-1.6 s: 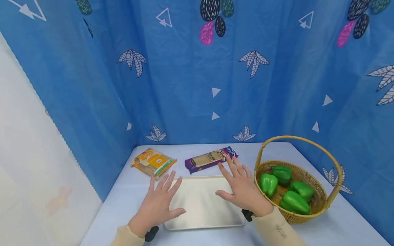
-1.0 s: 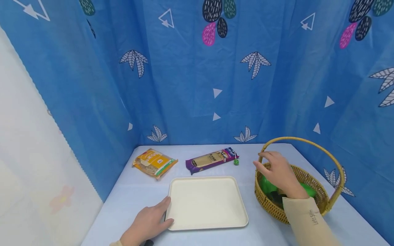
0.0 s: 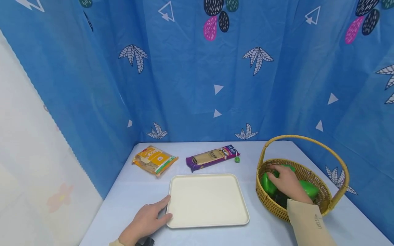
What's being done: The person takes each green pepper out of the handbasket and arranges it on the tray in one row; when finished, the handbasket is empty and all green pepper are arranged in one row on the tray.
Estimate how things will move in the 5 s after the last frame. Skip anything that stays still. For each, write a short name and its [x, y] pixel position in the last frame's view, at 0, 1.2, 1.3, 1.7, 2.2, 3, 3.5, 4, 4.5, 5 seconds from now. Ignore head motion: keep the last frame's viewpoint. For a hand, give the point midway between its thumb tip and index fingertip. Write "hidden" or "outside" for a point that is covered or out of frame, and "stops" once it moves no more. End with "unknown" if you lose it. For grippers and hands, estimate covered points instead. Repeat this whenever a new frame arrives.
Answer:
green bell pepper: [269, 182] [268, 182] [268, 181] [269, 177] [268, 176] [270, 174] [267, 171] [215, 178] [181, 177] [178, 178]
right hand: [269, 172] [265, 176] [266, 175] [267, 174] [268, 175] [270, 170] [267, 169] [215, 179] [177, 179] [173, 179]

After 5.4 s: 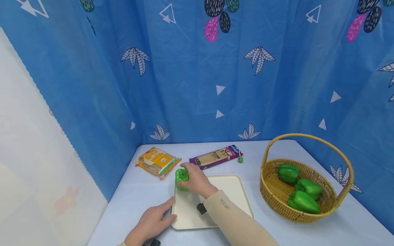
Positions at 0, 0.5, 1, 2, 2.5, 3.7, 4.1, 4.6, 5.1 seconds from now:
dark green bell pepper: [288, 173] [288, 173] [287, 172] [286, 172] [281, 174] [279, 176] stops
right hand: [177, 176] [206, 163] [267, 160] [285, 170] [284, 171] [285, 169] [286, 169] [285, 171] [276, 174]

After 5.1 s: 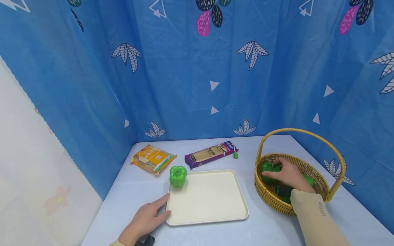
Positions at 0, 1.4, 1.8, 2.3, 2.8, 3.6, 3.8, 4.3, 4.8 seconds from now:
dark green bell pepper: [270, 172] [276, 162] [266, 164] [214, 174] [197, 177] stops
right hand: [270, 170] [277, 160] [265, 163] [211, 174] [194, 178] [191, 176] [194, 173] [252, 154] [283, 166]

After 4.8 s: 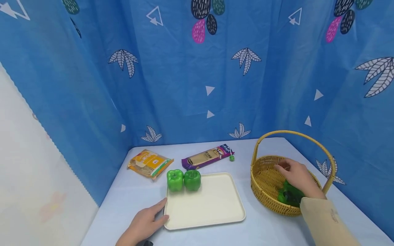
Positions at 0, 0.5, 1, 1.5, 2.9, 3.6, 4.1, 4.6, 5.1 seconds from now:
green bell pepper: [288, 197] [288, 197] [285, 194] [283, 190] [272, 175] [270, 175] [273, 168] [270, 167] [227, 173]
right hand: [277, 167] [272, 183] [275, 185] [275, 175] [272, 174] [271, 173] [275, 166] [272, 165] [227, 173]

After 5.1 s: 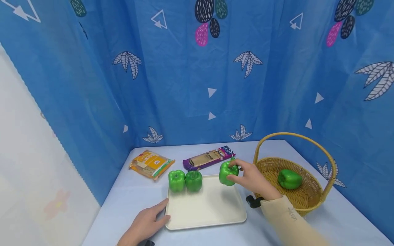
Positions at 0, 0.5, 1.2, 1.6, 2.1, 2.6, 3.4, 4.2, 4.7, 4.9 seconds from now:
green bell pepper: [229, 173] [211, 178] stops
green bell pepper: [289, 179] [289, 179] [289, 179] [289, 179] [289, 179] [289, 179] [286, 176] [275, 178] [277, 173] [279, 173]
right hand: [228, 174] [208, 180] [209, 180] [209, 176] [212, 173] [258, 157] [281, 171] [274, 173] [282, 167] [283, 168]

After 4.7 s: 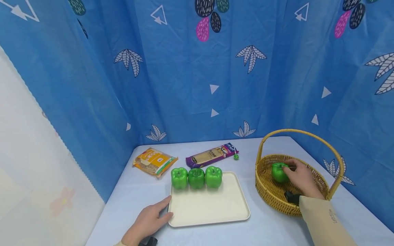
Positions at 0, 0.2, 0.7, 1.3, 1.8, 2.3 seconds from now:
green bell pepper: [281, 172] [282, 172] [283, 171] [280, 171] [280, 171] [270, 158]
right hand: [286, 165] [287, 165] [285, 166] [279, 171] [279, 169] [269, 158]

